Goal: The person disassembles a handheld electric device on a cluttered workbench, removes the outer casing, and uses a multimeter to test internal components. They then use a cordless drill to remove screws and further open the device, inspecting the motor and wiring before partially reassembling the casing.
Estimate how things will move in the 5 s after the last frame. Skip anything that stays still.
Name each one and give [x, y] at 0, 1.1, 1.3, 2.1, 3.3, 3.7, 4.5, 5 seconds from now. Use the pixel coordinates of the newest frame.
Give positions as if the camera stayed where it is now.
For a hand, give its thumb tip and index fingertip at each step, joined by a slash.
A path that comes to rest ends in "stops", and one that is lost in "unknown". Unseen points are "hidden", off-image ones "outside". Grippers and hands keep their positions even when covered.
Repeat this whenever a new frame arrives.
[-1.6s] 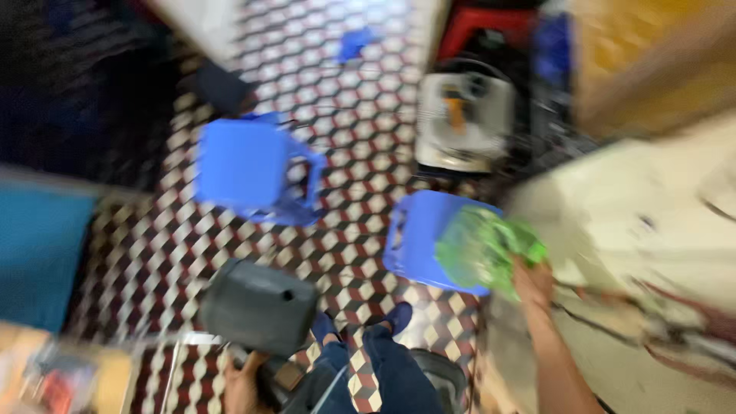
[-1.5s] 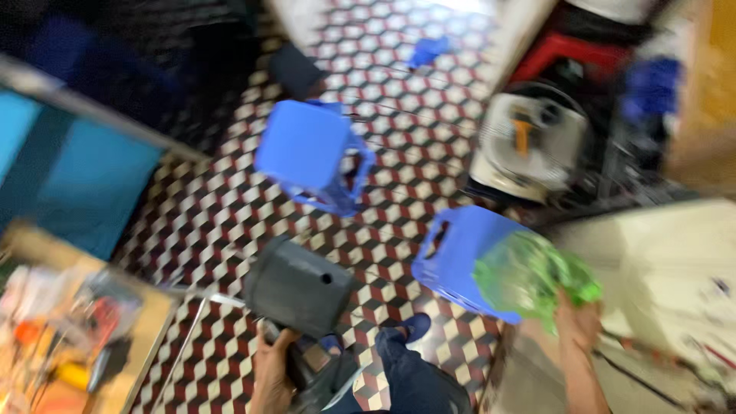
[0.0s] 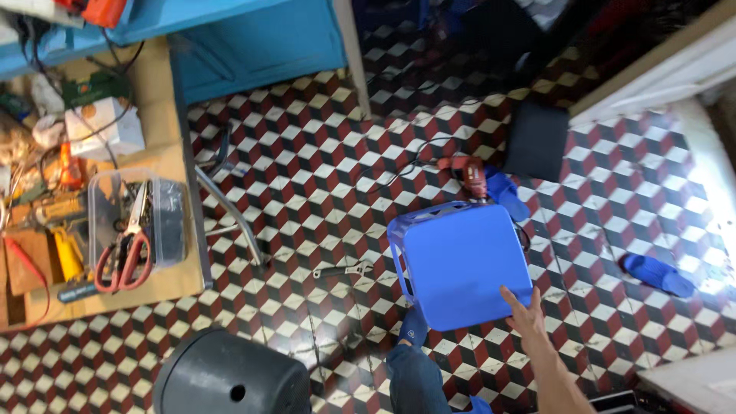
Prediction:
right hand: [502, 284]/[530, 279] outside/[25, 356] outside outside outside/[6, 272] [43, 263]/[46, 259] [31, 222]/[49, 230] outside

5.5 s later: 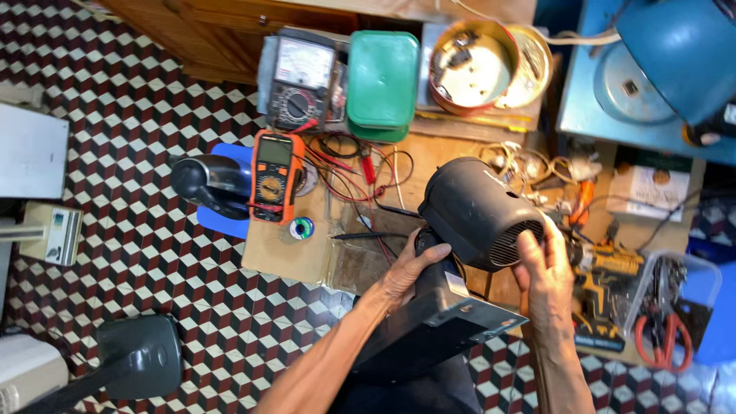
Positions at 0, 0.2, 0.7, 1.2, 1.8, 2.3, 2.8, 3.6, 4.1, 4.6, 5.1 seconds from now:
dark grey wall fan body with motor: [437, 287] [432, 266] [405, 285] [420, 297] [497, 279] [506, 289] [516, 302] [556, 361] [513, 310] [512, 270] [453, 292]
dark grey vented motor cover: [483, 214] [467, 189] [428, 199] [444, 200] [519, 191] [519, 202] [539, 220] [593, 278] [488, 209] [482, 172] [450, 193]
orange digital multimeter: [275, 176] [275, 176] [275, 176] [275, 176] [275, 176] [300, 240] [322, 241] stops
small open tin can of parts: [306, 178] [306, 178] [306, 178] [306, 178] [306, 178] [306, 178] [306, 178] [425, 194] [427, 182] hidden hidden
left hand: [445, 249]/[440, 228] [430, 240]/[413, 199] [386, 256]/[379, 202] [407, 252]/[428, 252] [323, 196]/[250, 155] [308, 266]/[267, 221] [316, 218]/[281, 194] [432, 215]/[412, 155] [441, 204]/[421, 155] [442, 207]/[428, 153] [471, 232]/[458, 142]
right hand: [524, 238]/[532, 215] [494, 234]/[507, 200] [441, 286]/[441, 259] [446, 254]/[431, 243] [509, 306]/[507, 296] [471, 296]/[469, 288] [474, 300]/[472, 294] [509, 317]/[503, 311] [492, 252]/[484, 243] [486, 226]/[477, 221] [450, 225]/[442, 222]

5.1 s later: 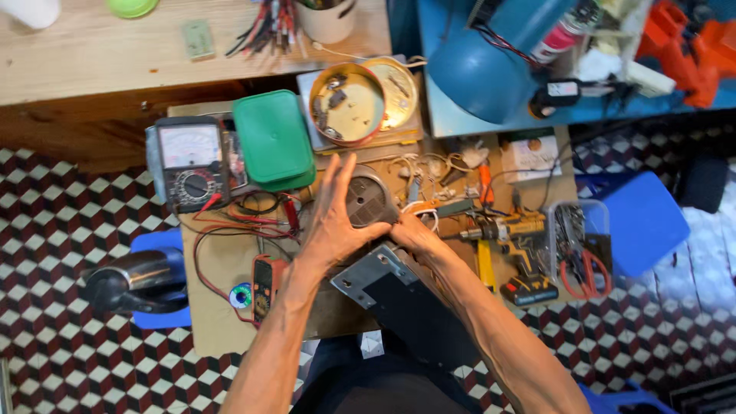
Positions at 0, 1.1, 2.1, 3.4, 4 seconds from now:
dark grey wall fan body with motor: [397, 287] [394, 271] [413, 281] [425, 282] [431, 283]
dark grey vented motor cover: [366, 201] [346, 180] [372, 189] [374, 189] [378, 187]
yellow and black cordless drill: [520, 244] [525, 245] [479, 221] [402, 182] [423, 188]
left hand: [387, 230]/[347, 157] [369, 206]/[326, 141] [398, 215]/[350, 152] [403, 218]/[357, 155] [406, 215]/[360, 150]
right hand: [380, 228]/[374, 228] [512, 267]/[541, 256] [458, 250]/[461, 214] [387, 221]/[402, 181] [399, 228]/[415, 186]

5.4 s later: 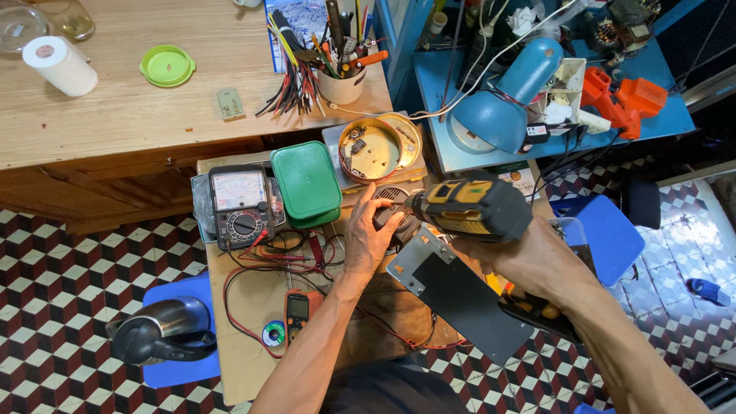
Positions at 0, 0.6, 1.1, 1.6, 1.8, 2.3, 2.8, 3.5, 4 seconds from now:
dark grey wall fan body with motor: [446, 285] [438, 293] [418, 290] [408, 274] [412, 265] [398, 246] [405, 250] [412, 255] [413, 266]
dark grey vented motor cover: [393, 212] [389, 218] [375, 216] [376, 208] [382, 197] [199, 210] [230, 289] [238, 299] [238, 299]
yellow and black cordless drill: [481, 214] [521, 268] [484, 254] [486, 235] stops
left hand: [400, 216]/[388, 204] [401, 242]/[377, 194] [391, 244]/[355, 182] [396, 235]/[361, 176] [400, 226]/[364, 163] [246, 237]/[133, 201] [261, 284]/[194, 288] [354, 254]/[352, 249] [376, 231]/[369, 217]
right hand: [452, 244]/[459, 213] [514, 279]/[523, 241] [474, 257]/[468, 255] [392, 308]/[411, 230] [399, 297]/[409, 224] [398, 287]/[406, 216] [406, 290]/[419, 218] [403, 299]/[428, 230] [402, 304]/[427, 239]

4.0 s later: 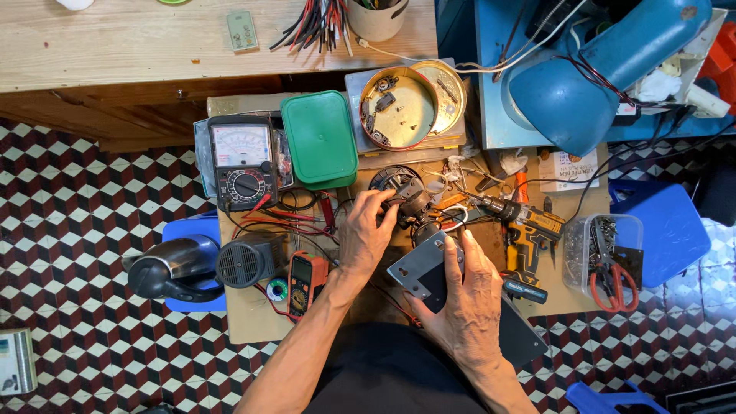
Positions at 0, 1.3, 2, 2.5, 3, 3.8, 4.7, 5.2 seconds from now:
dark grey wall fan body with motor: [431, 259] [430, 262] [447, 229] [487, 258] [499, 294] [447, 302] [419, 287] [449, 292]
left hand: [397, 209]/[390, 192] [390, 211]/[384, 207] [376, 202]/[380, 192] [377, 214]/[391, 208] [387, 243]/[424, 255] [370, 265]/[382, 264] [336, 272]/[345, 275] [350, 270]/[361, 257]
right hand: [411, 297]/[452, 238] [411, 296]/[450, 238] [420, 259]/[472, 199] [507, 276]/[592, 229] [530, 319]/[599, 280] [506, 303]/[506, 261] [449, 259]/[447, 239] [510, 318]/[533, 283]

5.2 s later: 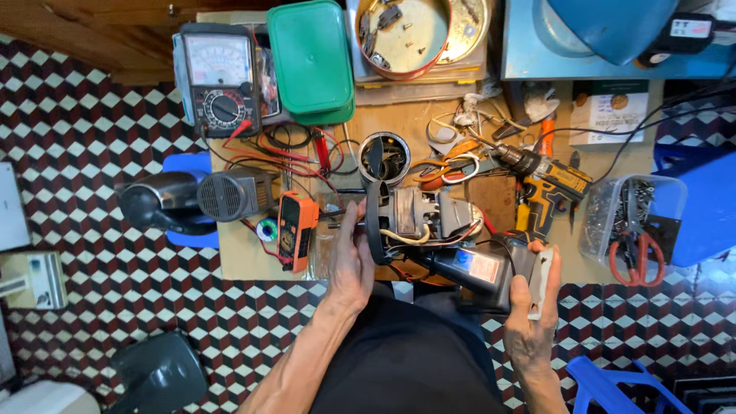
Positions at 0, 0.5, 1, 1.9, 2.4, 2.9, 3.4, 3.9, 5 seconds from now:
dark grey wall fan body with motor: [454, 247] [488, 238] [468, 251] [473, 255] [427, 224] [406, 194] [449, 189] [453, 195] [465, 209]
left hand: [347, 215]/[361, 203] [383, 166]/[421, 155] [379, 151]/[420, 155] [402, 144]/[450, 155] [345, 121]/[383, 129] [331, 111]/[355, 112] [386, 99]/[402, 98] [384, 114]/[400, 111] [368, 147]/[376, 150]
right hand: [521, 282]/[553, 246] [525, 301]/[596, 275] [552, 302]/[562, 258] [495, 264]/[490, 220] [509, 276]/[511, 238] [464, 251]/[457, 217] [517, 231]/[500, 218] [520, 228]/[512, 218] [566, 197]/[518, 212]

